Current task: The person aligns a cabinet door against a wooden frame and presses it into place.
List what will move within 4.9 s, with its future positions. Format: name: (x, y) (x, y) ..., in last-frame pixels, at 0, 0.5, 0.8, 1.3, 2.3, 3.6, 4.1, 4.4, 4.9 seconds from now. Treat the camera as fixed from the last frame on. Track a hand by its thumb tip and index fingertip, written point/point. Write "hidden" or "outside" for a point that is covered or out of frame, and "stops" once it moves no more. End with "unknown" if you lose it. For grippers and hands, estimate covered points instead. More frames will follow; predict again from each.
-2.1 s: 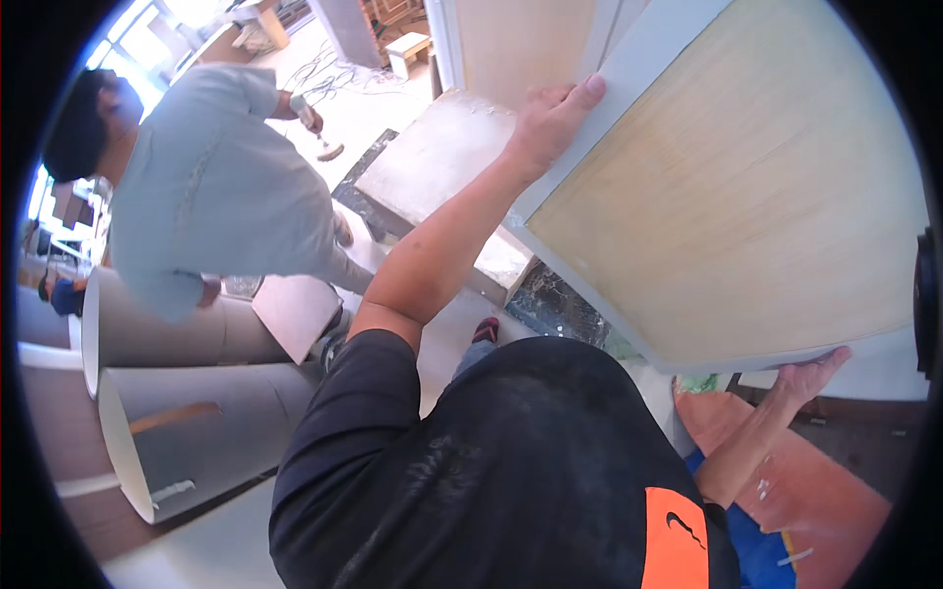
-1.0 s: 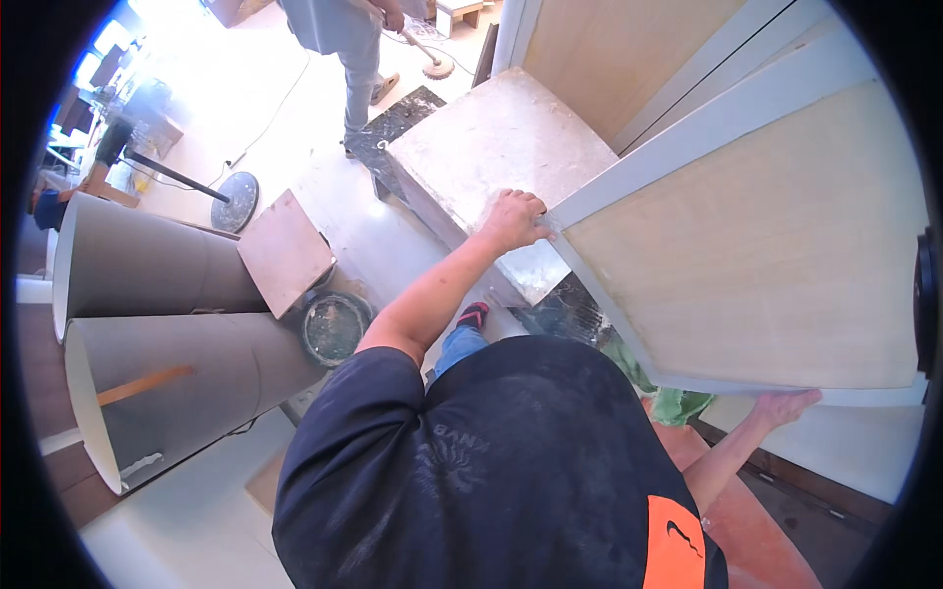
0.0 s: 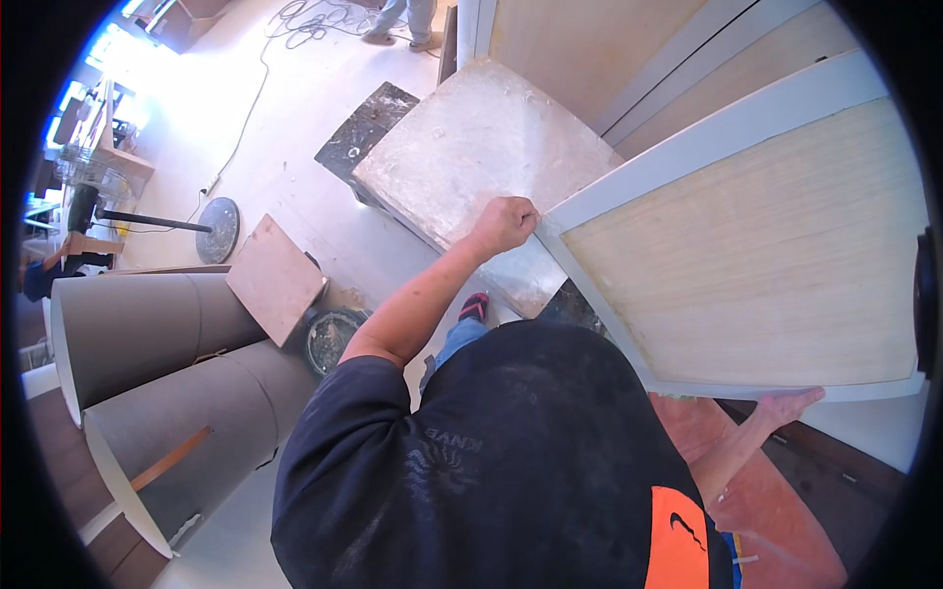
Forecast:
left hand: (534, 213)/(533, 214) (538, 209)/(534, 210) (541, 208)/(535, 209) (545, 214)/(536, 216) (545, 210)/(538, 213) (547, 215)/(543, 218) (552, 206)/(546, 208) (554, 206)/(548, 208) (541, 200)/(535, 203)
right hand: (826, 388)/(816, 367) (823, 387)/(808, 371) (818, 388)/(800, 377) (820, 388)/(805, 376) (823, 386)/(809, 377) (820, 391)/(809, 378) (819, 399)/(809, 386) stops

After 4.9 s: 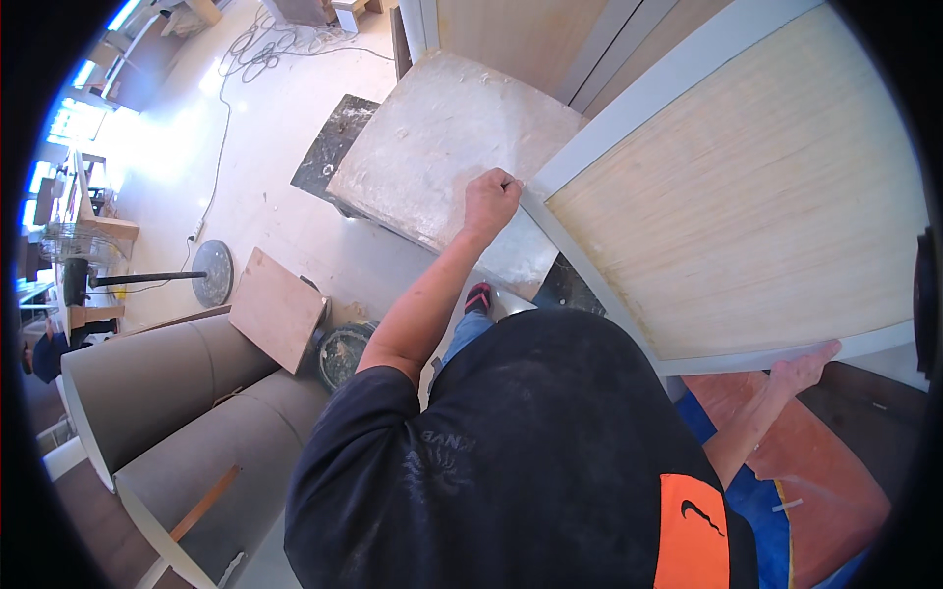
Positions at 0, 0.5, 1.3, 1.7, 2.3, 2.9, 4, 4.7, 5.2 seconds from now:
left hand: (518, 179)/(512, 183) (530, 184)/(522, 187) (534, 187)/(528, 192) (533, 188)/(529, 192) (529, 190)/(525, 193) (523, 195)/(521, 199) (534, 197)/(531, 202) (539, 199)/(533, 204) (539, 189)/(529, 194)

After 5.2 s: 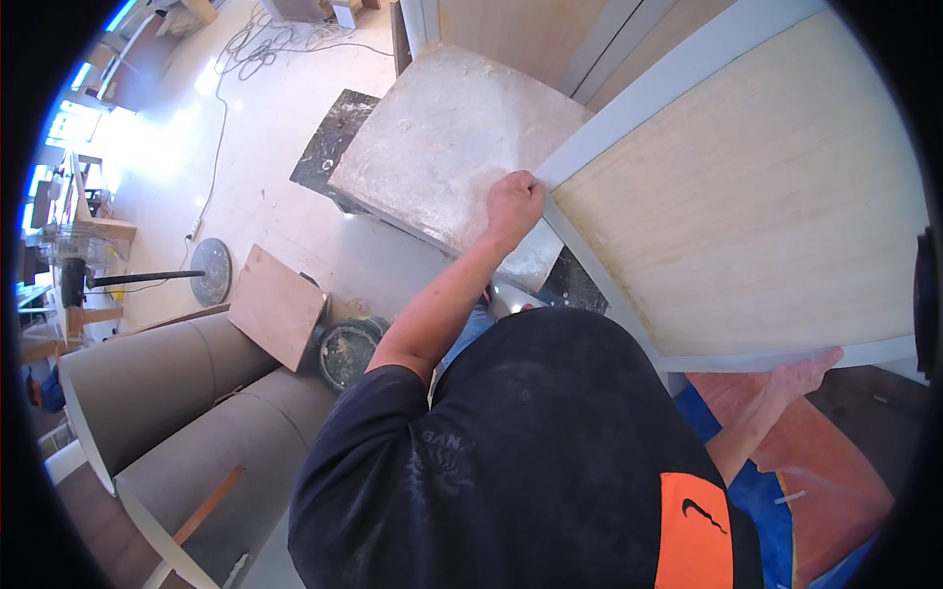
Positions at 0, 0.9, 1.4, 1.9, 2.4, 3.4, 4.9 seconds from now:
left hand: (543, 180)/(532, 186) (526, 177)/(520, 184) (522, 170)/(517, 173) (532, 176)/(526, 181) (530, 161)/(528, 169) (527, 170)/(526, 178) (527, 174)/(523, 179)

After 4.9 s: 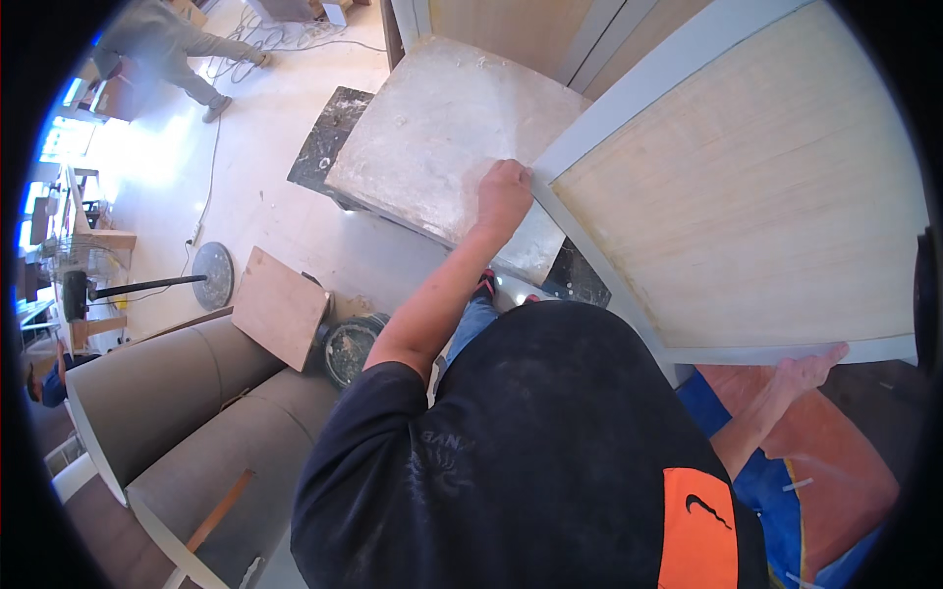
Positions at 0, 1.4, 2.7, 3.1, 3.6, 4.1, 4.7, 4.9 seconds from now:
white-framed wooden cabinet door: (754, 186) (753, 186) (746, 187) (749, 196) (751, 199) stops
left hand: (525, 167)/(521, 171) (544, 179)/(540, 182) (518, 168)/(511, 175) (533, 175)/(526, 180) (542, 184)/(535, 189) (536, 190)/(528, 195) (551, 141)/(527, 126) (578, 119)/(571, 112)

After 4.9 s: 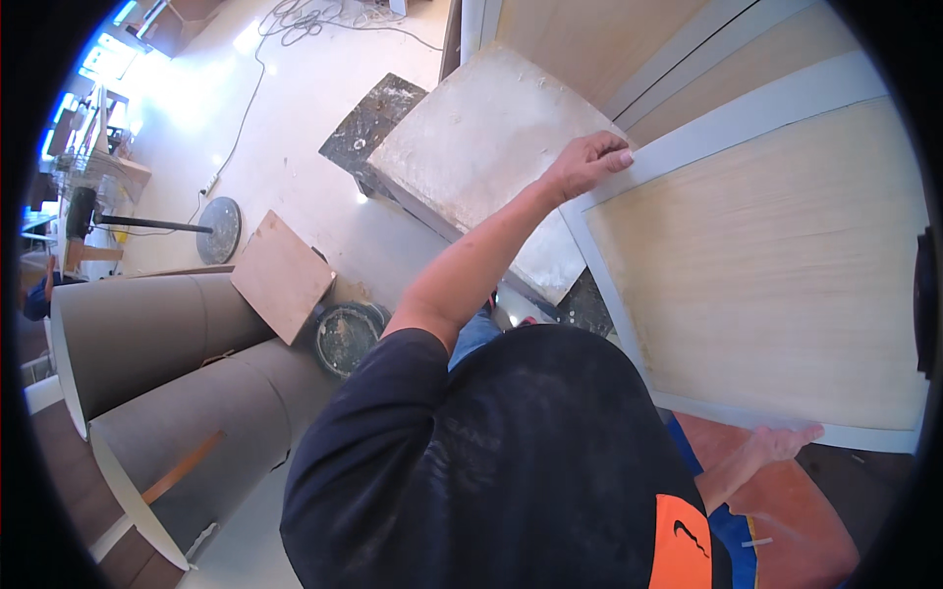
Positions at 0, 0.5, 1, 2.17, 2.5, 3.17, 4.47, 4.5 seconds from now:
white-framed wooden cabinet door: (769, 265) (778, 218) (721, 92) (706, 81) (699, 76) (693, 79) (682, 78) (681, 78)
left hand: (629, 157)/(621, 149) (589, 140)/(586, 158) (467, 108)/(484, 108) (535, 185)/(487, 170) (515, 164)/(462, 155) (538, 164)/(478, 151) (537, 161)/(477, 144) (535, 158)/(474, 143)
right hand: (822, 422)/(812, 406) (825, 418)/(822, 385) (835, 315)/(828, 285) (832, 220)/(806, 204) (828, 198)/(805, 192) (824, 188)/(800, 186) (815, 178)/(798, 178) (816, 177)/(797, 177)

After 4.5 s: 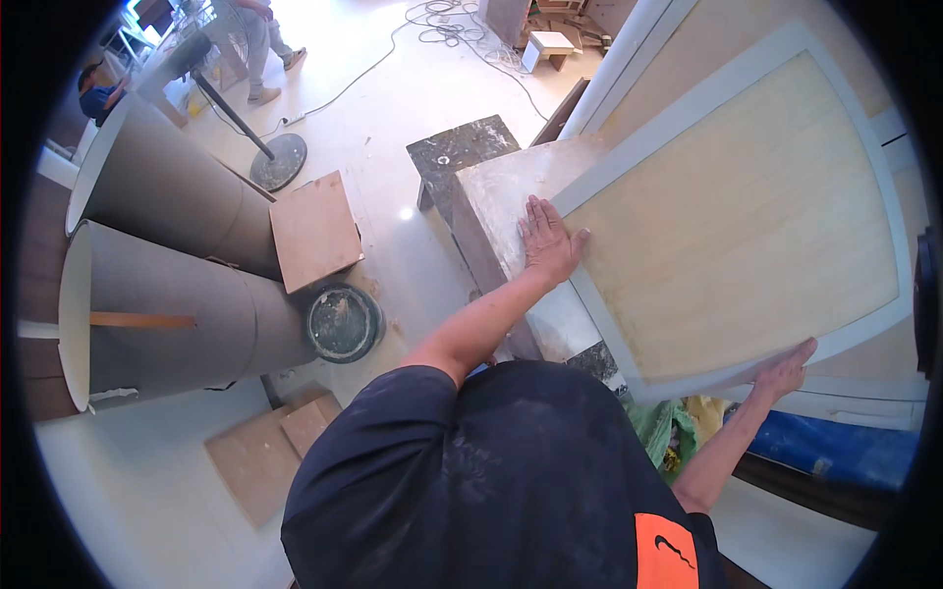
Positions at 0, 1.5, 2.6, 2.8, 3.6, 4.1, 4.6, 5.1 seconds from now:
white-framed wooden cabinet door: (734, 224) (753, 243) (762, 153) (762, 144) (747, 155) (733, 156) stops
left hand: (591, 242)/(549, 206) (584, 138)/(591, 151) (607, 63)/(598, 90) (608, 64)/(593, 85) (629, 78)/(619, 93) (619, 105)/(611, 105) (375, 205)/(372, 207) (374, 187)/(372, 200)
right hand: (813, 340)/(797, 340) (796, 420)/(785, 401) (790, 371)/(786, 349) (783, 329)/(772, 315) (787, 288)/(770, 279) (787, 284)/(771, 279) (751, 271)/(764, 293) (431, 160)/(438, 162)

